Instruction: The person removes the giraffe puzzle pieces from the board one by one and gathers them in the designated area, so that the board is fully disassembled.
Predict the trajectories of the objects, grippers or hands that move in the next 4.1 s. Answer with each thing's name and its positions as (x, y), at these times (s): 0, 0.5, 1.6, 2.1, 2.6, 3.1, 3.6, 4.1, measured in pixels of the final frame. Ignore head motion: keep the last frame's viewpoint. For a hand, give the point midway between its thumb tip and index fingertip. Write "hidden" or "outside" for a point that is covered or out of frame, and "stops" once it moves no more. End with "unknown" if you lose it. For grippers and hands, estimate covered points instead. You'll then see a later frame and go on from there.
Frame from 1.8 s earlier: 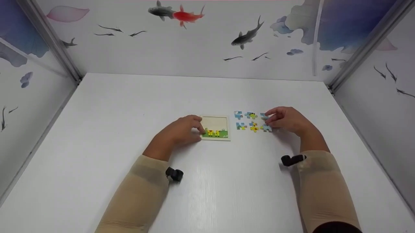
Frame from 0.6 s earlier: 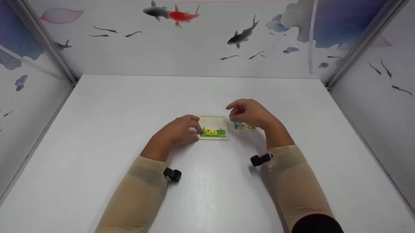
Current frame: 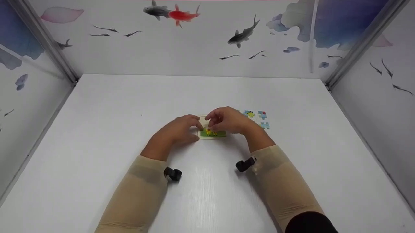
green corner puzzle piece with a yellow patch: (204, 132) (204, 132) (204, 132) (205, 132) (205, 131) (205, 131) (224, 126) (240, 132)
right hand: (212, 125) (211, 130) (211, 134) (211, 132) (210, 133) (211, 127) (228, 121) (244, 127)

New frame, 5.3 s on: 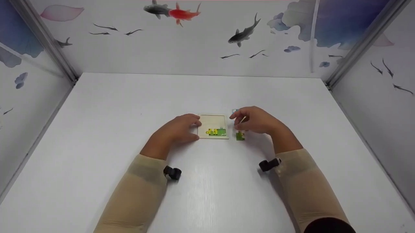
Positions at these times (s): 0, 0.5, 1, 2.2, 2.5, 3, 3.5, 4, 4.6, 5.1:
yellow and green giraffe-legs puzzle piece: (212, 132) (212, 132) (212, 132) (213, 131) (213, 131) (231, 125) (254, 131) (254, 136) stops
right hand: (236, 125) (217, 127) (218, 132) (217, 132) (218, 129) (236, 121) (258, 125) (258, 130) (256, 127) (233, 124)

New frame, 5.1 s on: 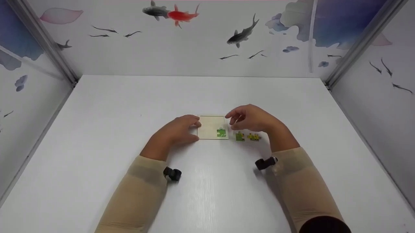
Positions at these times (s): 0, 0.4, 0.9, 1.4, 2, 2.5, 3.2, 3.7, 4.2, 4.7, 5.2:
green corner puzzle piece: (221, 133) (221, 133) (220, 133) (221, 132) (221, 132) (242, 124) (268, 134) stops
right hand: (232, 124) (223, 125) (223, 133) (224, 128) (225, 130) (246, 122) (272, 128) (270, 131) (270, 131) (267, 125) (247, 115)

